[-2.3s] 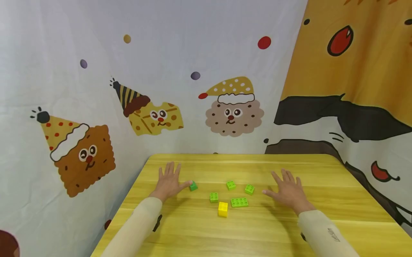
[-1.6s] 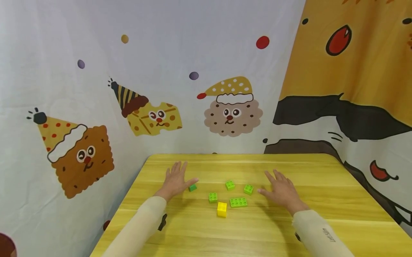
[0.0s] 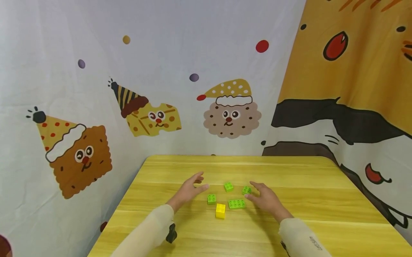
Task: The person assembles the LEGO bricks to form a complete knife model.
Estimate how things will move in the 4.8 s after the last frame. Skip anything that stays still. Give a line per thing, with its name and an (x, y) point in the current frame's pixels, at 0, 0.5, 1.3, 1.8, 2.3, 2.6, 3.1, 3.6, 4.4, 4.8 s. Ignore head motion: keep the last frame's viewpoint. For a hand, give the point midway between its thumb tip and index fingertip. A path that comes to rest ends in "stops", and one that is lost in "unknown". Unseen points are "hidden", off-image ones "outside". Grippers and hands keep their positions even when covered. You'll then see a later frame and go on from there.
long lime green brick: (237, 204) (237, 204) (237, 204) (236, 204) (237, 203) (237, 203) (237, 203) (239, 197) (229, 198) (227, 201)
left hand: (207, 179) (212, 188) (218, 206) (219, 209) (220, 209) (221, 209) (222, 210) (226, 208) stops
right hand: (250, 189) (248, 192) (245, 197) (244, 202) (243, 203) (243, 204) (243, 204) (245, 200) (235, 200) (232, 203)

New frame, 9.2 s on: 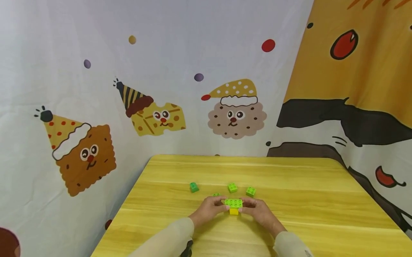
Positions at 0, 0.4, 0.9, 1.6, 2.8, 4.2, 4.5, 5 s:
small lime green square brick: (216, 195) (216, 195) (216, 195) (216, 195) (217, 197) (219, 190) (221, 189) (228, 191)
left hand: (231, 205) (231, 205) (231, 203) (215, 195) (217, 200) (218, 190) (221, 189) (228, 192)

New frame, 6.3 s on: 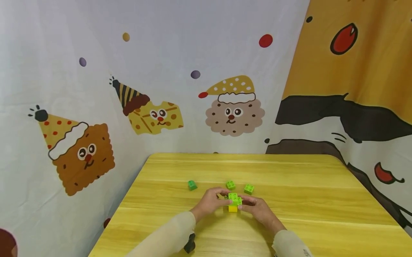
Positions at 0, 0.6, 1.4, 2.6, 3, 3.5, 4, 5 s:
left hand: (234, 198) (235, 199) (235, 200) (234, 199) (234, 199) (225, 188) (224, 184) (231, 186)

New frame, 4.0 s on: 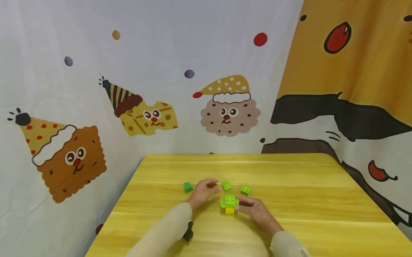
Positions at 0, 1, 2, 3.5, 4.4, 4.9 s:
small lime green square brick: (227, 186) (227, 186) (226, 185) (221, 183) (227, 193) (229, 196)
left hand: (221, 186) (227, 187) (227, 187) (221, 183) (228, 194) (230, 198)

